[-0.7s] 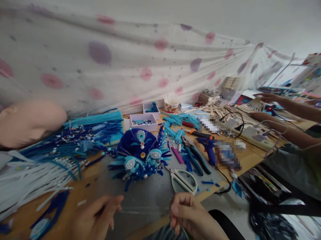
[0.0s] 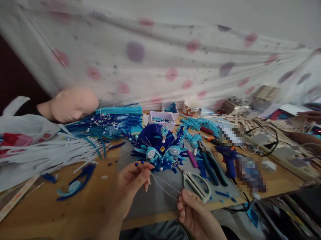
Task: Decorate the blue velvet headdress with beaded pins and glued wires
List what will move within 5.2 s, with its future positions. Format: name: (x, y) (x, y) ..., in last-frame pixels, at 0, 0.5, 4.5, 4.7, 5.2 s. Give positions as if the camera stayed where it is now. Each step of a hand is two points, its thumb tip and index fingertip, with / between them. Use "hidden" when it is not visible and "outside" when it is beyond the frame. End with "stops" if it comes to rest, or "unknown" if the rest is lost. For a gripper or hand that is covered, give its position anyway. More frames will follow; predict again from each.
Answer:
thin wires with blue beads: (158, 181) (143, 180) (119, 190) (99, 174) (123, 144)
left hand: (150, 167)/(151, 168) (138, 170)/(140, 176) unknown
right hand: (180, 192)/(180, 200) (158, 193)/(161, 200) (145, 217)/(151, 208) (141, 198)/(149, 200) (148, 187)/(146, 177)

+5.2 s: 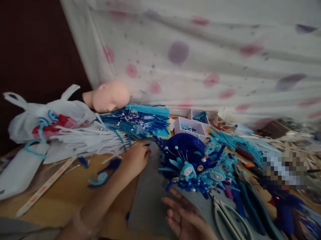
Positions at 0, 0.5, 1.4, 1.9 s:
blue velvet headdress: (191, 163) (195, 165) (219, 153) (223, 153)
thin wires with blue beads: (147, 146) (138, 162) hidden hidden
left hand: (149, 154)/(151, 157) (170, 155)/(168, 155) (168, 150)/(171, 146) (167, 161)/(167, 154)
right hand: (177, 208)/(170, 191) (188, 200)/(180, 189) (218, 175)/(213, 172) (214, 169)/(212, 170)

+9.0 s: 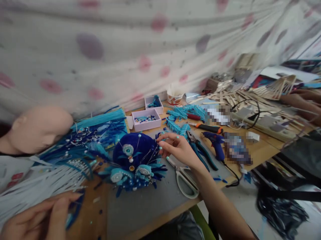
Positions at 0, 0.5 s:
right hand: (158, 143)/(155, 142) (159, 149)/(163, 147)

